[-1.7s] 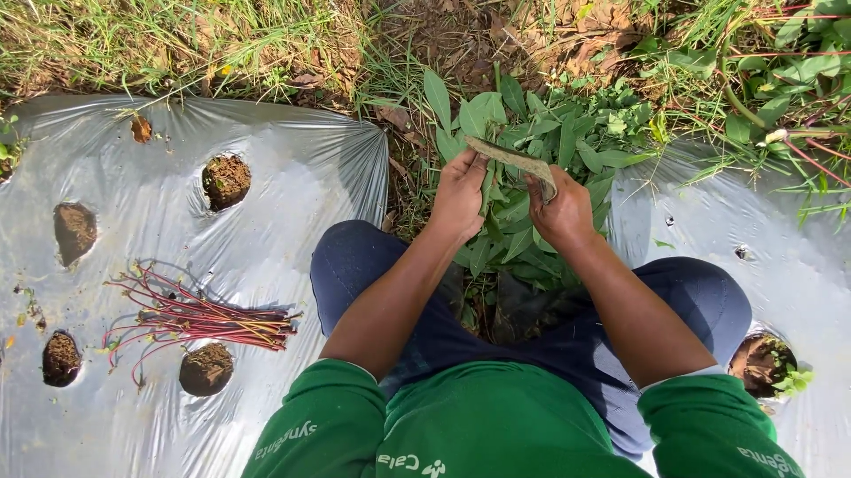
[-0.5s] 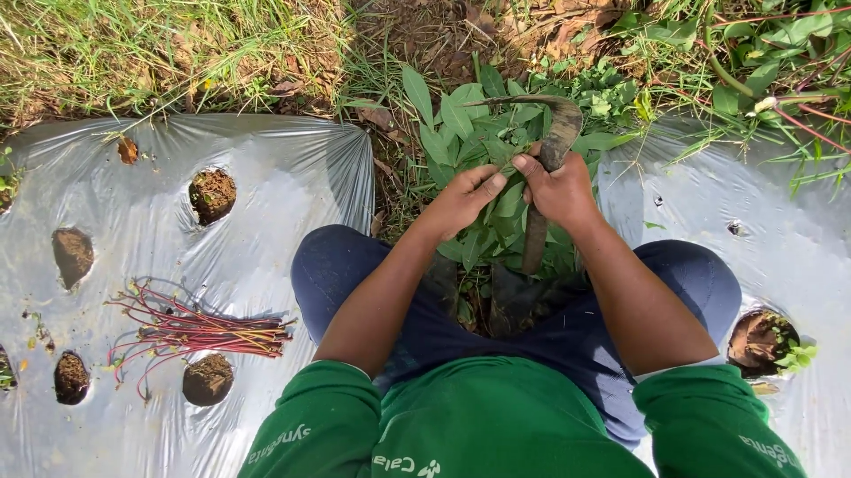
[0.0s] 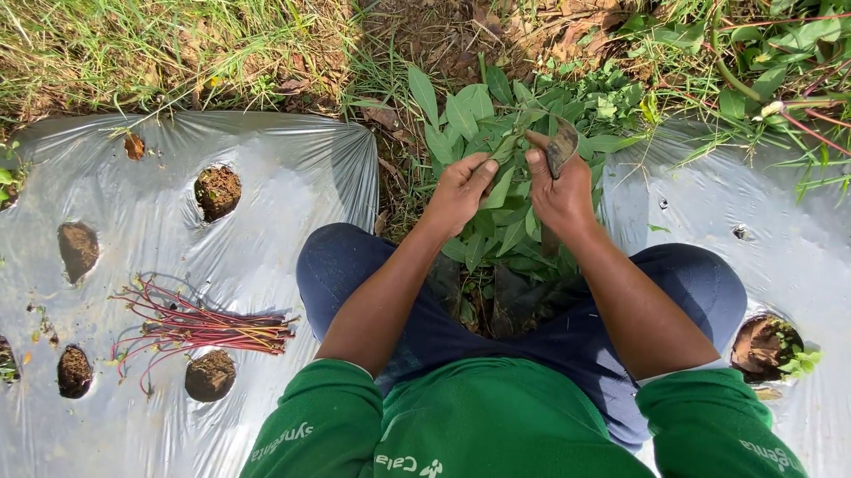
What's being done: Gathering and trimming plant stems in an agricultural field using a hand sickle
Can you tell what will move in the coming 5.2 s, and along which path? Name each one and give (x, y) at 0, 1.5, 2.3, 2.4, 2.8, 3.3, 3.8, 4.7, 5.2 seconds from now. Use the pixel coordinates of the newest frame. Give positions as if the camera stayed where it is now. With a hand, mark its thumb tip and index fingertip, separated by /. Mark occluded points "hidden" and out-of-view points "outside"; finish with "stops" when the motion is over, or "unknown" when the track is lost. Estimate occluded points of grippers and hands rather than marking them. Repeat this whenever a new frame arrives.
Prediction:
curved hand sickle: (561, 149) (517, 169) (554, 144) (561, 140) (555, 147) (534, 162) (542, 156) (524, 172) (526, 165)
bunch of green leaves: (503, 162) (474, 159) (508, 155) (509, 158) (492, 179) (484, 186) (487, 195) (486, 199) (490, 181)
left hand: (489, 164)/(502, 172) (466, 153)/(475, 149) (514, 185)/(512, 163) (508, 184)/(502, 160) (479, 159)/(497, 170) (493, 172)/(495, 167) (489, 163)/(484, 145) (483, 170)/(478, 130) (487, 202)/(489, 141)
right hand: (535, 146)/(531, 131) (499, 170)/(511, 176) (516, 159)/(514, 178) (519, 157)/(518, 172) (522, 163)/(523, 157) (514, 179)/(506, 170) (514, 173)/(515, 160) (495, 184)/(487, 175) (496, 187)/(498, 171)

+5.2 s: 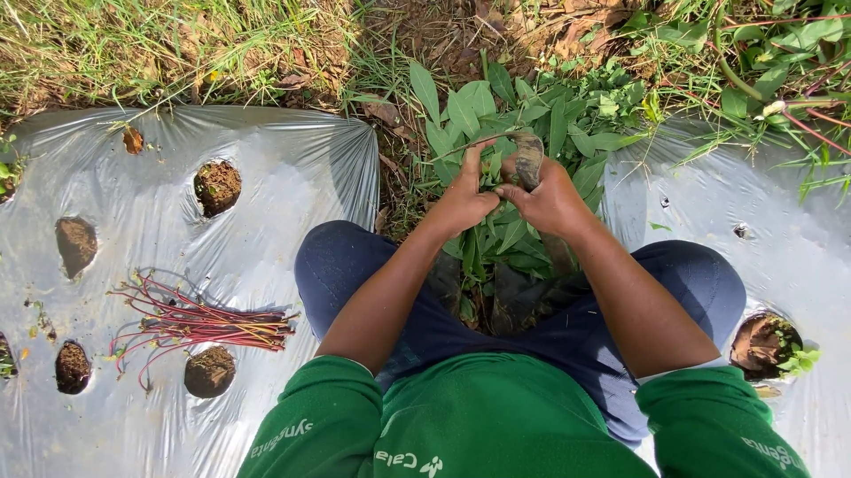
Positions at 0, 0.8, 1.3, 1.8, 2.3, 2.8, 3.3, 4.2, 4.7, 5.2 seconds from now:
curved hand sickle: (528, 162) (523, 170) (514, 181) (513, 166) (528, 166) (543, 164) (540, 165) (527, 180) (526, 181) (514, 177)
bunch of green leaves: (492, 178) (484, 183) (468, 189) (478, 187) (484, 187) (486, 192) (491, 188) (472, 188) stops
left hand: (489, 199)/(491, 138) (462, 159)/(460, 171) (454, 168)/(438, 136) (476, 196)/(481, 159) (495, 201)/(491, 178) (492, 191)/(501, 182) (495, 200)/(484, 175) (476, 169)/(480, 178) (479, 166)/(490, 176) (478, 167)/(491, 177)
right hand: (498, 185)/(500, 168) (500, 186)/(502, 176) (479, 187)/(474, 179) (472, 193)/(483, 167) (496, 183)/(494, 173) (506, 170)/(499, 167) (506, 172)/(502, 172) (503, 179)/(514, 193) (504, 179)/(518, 193) (499, 179)/(513, 185)

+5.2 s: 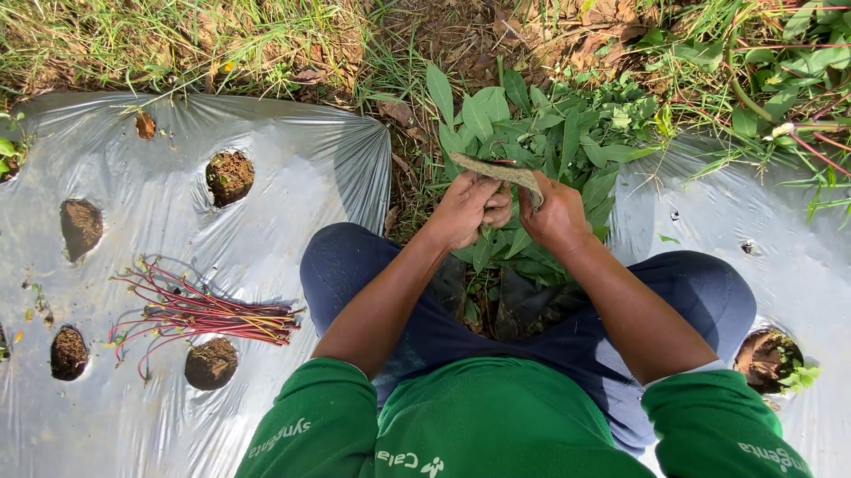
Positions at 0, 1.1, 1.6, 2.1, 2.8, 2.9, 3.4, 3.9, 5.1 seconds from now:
curved hand sickle: (531, 185) (563, 163) (564, 164) (530, 183) (526, 182) (520, 183) (508, 180) (522, 179) (555, 158)
bunch of green leaves: (492, 190) (520, 187) (509, 167) (479, 160) (478, 160) (479, 159) (483, 156) (482, 153) (505, 167)
left hand: (499, 173)/(512, 183) (520, 192)/(532, 182) (498, 177)/(511, 178) (473, 159)/(486, 175) (476, 163)/(489, 181) (481, 165)/(496, 183) (480, 170)/(493, 179) (472, 159)/(489, 171) (508, 181)/(505, 169)
right hand: (516, 185)/(529, 192) (530, 186)/(534, 186) (534, 170)/(538, 159) (513, 185)/(528, 195) (512, 184)/(527, 193) (507, 184)/(525, 194) (503, 184)/(519, 195) (503, 184)/(521, 198) (513, 176)/(521, 168)

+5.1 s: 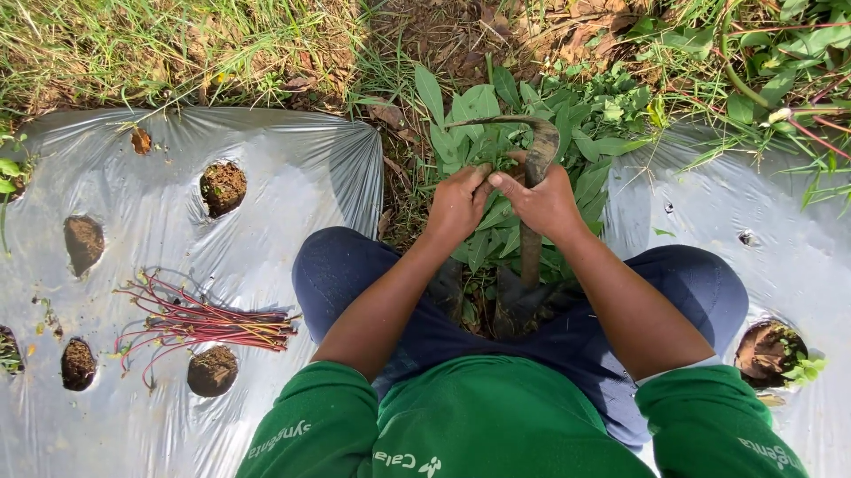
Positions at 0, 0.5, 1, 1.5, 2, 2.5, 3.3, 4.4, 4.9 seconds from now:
curved hand sickle: (540, 154) (541, 151) (547, 151) (517, 176) (516, 178) (510, 177) (507, 171) (544, 155) (538, 160)
bunch of green leaves: (491, 165) (497, 170) (497, 171) (469, 153) (467, 153) (469, 152) (468, 152) (497, 169) (494, 175)
left hand: (496, 179)/(492, 167) (504, 190)/(491, 143) (500, 190)/(495, 173) (461, 162)/(473, 169) (463, 159)/(477, 164) (469, 168)/(479, 176) (464, 168)/(472, 167) (488, 175)/(490, 154) (486, 186)/(480, 171)
right hand: (497, 174)/(506, 165) (508, 176)/(519, 162) (508, 173)/(514, 160) (499, 179)/(515, 193) (499, 179)/(516, 192) (495, 177)/(509, 187) (492, 175)/(505, 189) (508, 178)/(516, 163) (502, 186)/(504, 166)

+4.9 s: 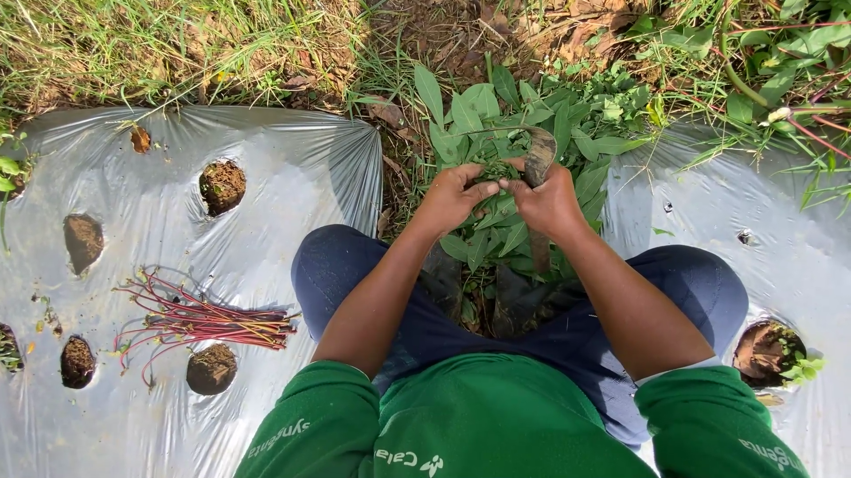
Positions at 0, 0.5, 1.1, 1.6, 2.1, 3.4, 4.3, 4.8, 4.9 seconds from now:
curved hand sickle: (539, 158) (538, 169) (517, 173) (515, 160) (548, 157) (540, 159) (510, 175) (530, 159) (543, 149)
bunch of green leaves: (495, 173) (482, 159) (463, 143) (480, 167) (485, 163) (493, 165) (465, 157) (478, 160) (475, 156)
left hand: (486, 184)/(480, 169) (475, 165)/(475, 173) (465, 162)/(472, 170) (481, 178)/(479, 165) (480, 172)/(478, 156) (493, 182)/(488, 172) (461, 167)/(466, 163) (483, 171)/(473, 159) (480, 166)/(471, 156)
right hand: (503, 183)/(505, 163) (513, 164)/(510, 163) (497, 174)/(512, 188) (514, 182)/(518, 184) (504, 166)/(519, 144) (506, 170)/(512, 159) (493, 178)/(508, 190) (518, 164)/(520, 177) (515, 156)/(519, 170)

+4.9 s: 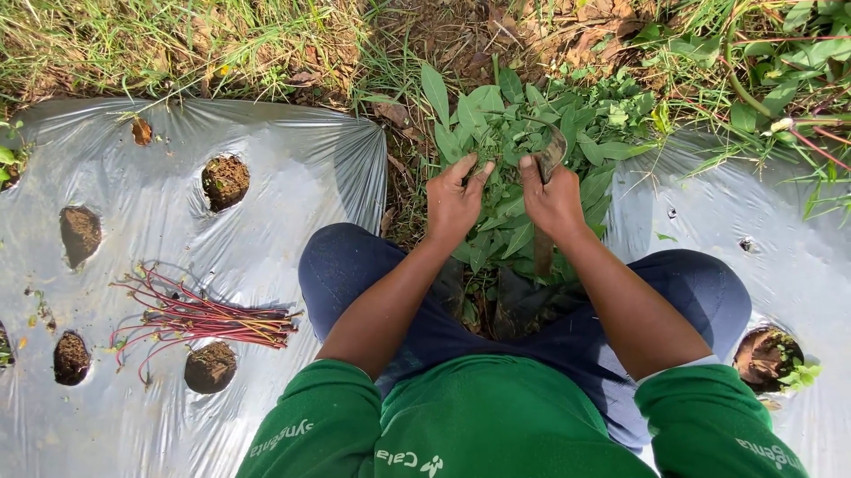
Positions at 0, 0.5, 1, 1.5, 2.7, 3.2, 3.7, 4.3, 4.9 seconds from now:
curved hand sickle: (552, 154) (546, 161) (548, 156) (557, 159) (525, 180) (527, 182) (518, 176) (551, 161) (548, 163)
bunch of green leaves: (484, 159) (500, 168) (507, 173) (509, 173) (472, 162) (475, 164) (473, 168) (495, 168) (501, 166)
left hand: (489, 169)/(480, 159) (496, 189)/(497, 167) (512, 190)/(511, 162) (510, 181)/(508, 164) (485, 169)/(489, 183) (484, 177)/(489, 184) (491, 176)/(493, 176) (487, 197)/(496, 170) (493, 163)/(491, 144)
right hand: (524, 160)/(527, 173) (505, 176)/(515, 161) (515, 172)/(517, 167) (516, 176)/(514, 165) (505, 181)/(519, 193) (511, 182)/(524, 193) (504, 178)/(518, 190) (503, 176)/(516, 156) (517, 179)/(517, 163)

